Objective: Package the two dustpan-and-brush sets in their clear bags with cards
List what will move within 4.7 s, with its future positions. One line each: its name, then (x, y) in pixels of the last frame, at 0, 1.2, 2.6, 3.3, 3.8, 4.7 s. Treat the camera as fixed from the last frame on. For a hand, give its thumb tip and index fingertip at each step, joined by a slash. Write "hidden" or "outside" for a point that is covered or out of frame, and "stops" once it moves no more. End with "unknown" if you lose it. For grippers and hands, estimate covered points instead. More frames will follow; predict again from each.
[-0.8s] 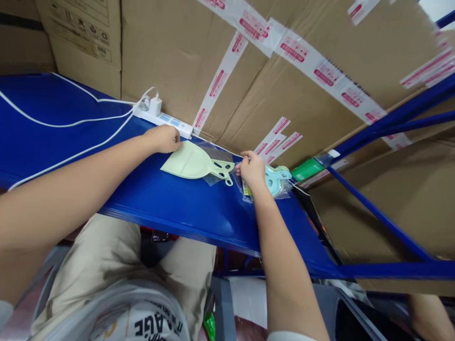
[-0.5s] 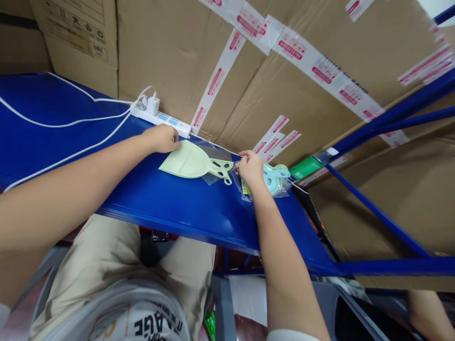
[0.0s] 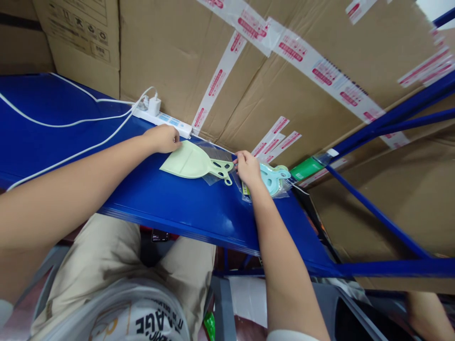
green dustpan and brush set: (195, 162) (194, 163) (193, 162) (200, 152) (200, 151) (183, 121)
left hand: (180, 147)/(176, 147) (180, 149)/(178, 148) (190, 147)/(183, 151) (193, 140)/(190, 136) (198, 136)/(196, 138) (176, 115)/(176, 110)
right hand: (237, 155)/(228, 156) (219, 171)/(215, 170) (203, 182)/(198, 178) (214, 161)/(217, 166) (210, 160)/(217, 168) (216, 168)/(220, 167)

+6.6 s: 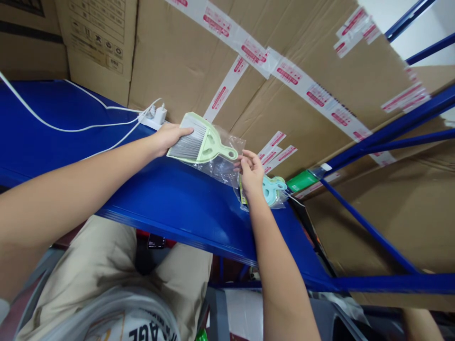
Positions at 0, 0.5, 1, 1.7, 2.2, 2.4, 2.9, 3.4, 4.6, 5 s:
green dustpan and brush set: (200, 142) (200, 150) (202, 155) (206, 172) stops
clear plastic bag: (219, 159) (209, 158) (200, 156) (199, 172) stops
left hand: (193, 133)/(195, 133) (195, 140)/(195, 139) (190, 135)/(181, 138) (176, 149)/(175, 142) (172, 155)/(172, 148) (174, 156)/(172, 148) (174, 157)/(172, 148) (175, 156)/(172, 148) stops
right hand: (239, 157)/(239, 154) (227, 161)/(232, 159) (229, 161)/(234, 161) (228, 176)/(231, 175) (229, 176)/(228, 176) (227, 178)/(226, 177) stops

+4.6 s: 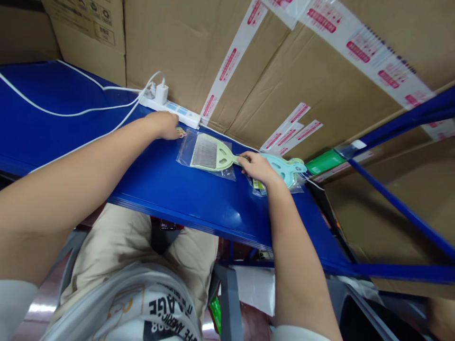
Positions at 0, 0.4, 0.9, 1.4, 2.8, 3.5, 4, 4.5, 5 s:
green dustpan and brush set: (215, 154) (216, 155) (214, 155) (214, 155) (219, 165) stops
yellow printed label card: (181, 133) (181, 133) (181, 133) (181, 133) (171, 139) (217, 137) (221, 152) (224, 151) (224, 145)
left hand: (179, 138)/(176, 127) (179, 138)/(175, 127) (181, 139)/(176, 128) (179, 138)/(174, 129) (183, 147)/(182, 131) (212, 138)/(225, 127) (218, 162)/(242, 141) (215, 158)/(230, 143) (213, 152)/(220, 143)
right hand: (237, 160)/(234, 161) (237, 160)/(233, 162) (236, 160)/(233, 162) (236, 161)/(233, 162) (248, 159)/(241, 160) (220, 143)/(218, 143) (224, 145)/(227, 151) (222, 147)/(224, 147) (228, 146)/(230, 143)

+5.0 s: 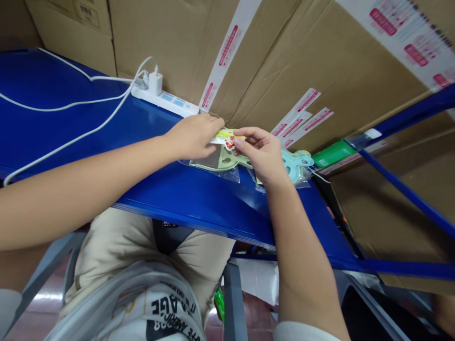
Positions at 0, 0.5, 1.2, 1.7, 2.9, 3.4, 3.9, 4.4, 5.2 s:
yellow printed label card: (224, 138) (222, 139) (220, 141) (221, 142) (222, 143) (219, 142) (219, 142) (218, 138) (185, 126)
left hand: (212, 146)/(220, 136) (209, 145)/(212, 138) (210, 148)/(212, 141) (210, 149)/(213, 142) (208, 151)/(211, 142) (207, 152)/(210, 143) (207, 151)/(209, 143) (193, 116)/(194, 116) (193, 119)/(193, 106)

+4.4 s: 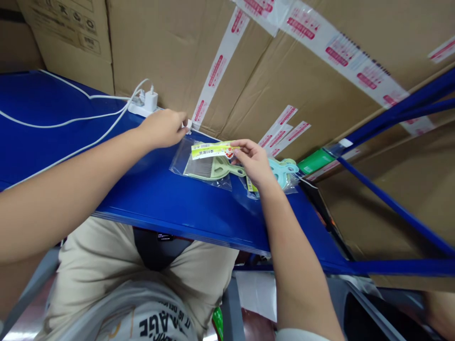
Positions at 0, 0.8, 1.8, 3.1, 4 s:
clear plastic bag: (202, 166) (202, 166) (202, 166) (187, 164) (193, 166)
yellow printed label card: (211, 150) (180, 139) (181, 139) (179, 138) (178, 151)
left hand: (187, 130)/(188, 130) (188, 133)/(187, 121) (187, 136)/(186, 121) (186, 137)/(186, 122) (181, 155)/(187, 148)
right hand: (226, 149)/(226, 148) (222, 152)/(219, 149) (195, 161)/(187, 166) (196, 161)/(189, 165) (203, 157)/(194, 158)

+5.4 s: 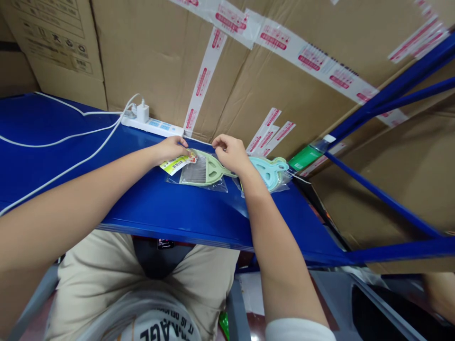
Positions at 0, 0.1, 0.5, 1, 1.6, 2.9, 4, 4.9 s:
yellow printed label card: (177, 163) (175, 162) (175, 167) (183, 165) (185, 164) (193, 163) (198, 167) (198, 168)
left hand: (191, 158)/(188, 147) (189, 157)/(187, 146) (193, 162)/(191, 150) (196, 158)/(190, 144) (196, 157)/(190, 144) (197, 156)/(190, 143) (199, 163)/(196, 151) (197, 161)/(195, 149)
right hand: (216, 149)/(209, 150) (216, 150)/(209, 150) (215, 150)/(208, 151) (214, 150)/(208, 151) (216, 150)/(209, 151) (230, 154)/(226, 156) (230, 158)/(224, 158) (232, 158)/(226, 159)

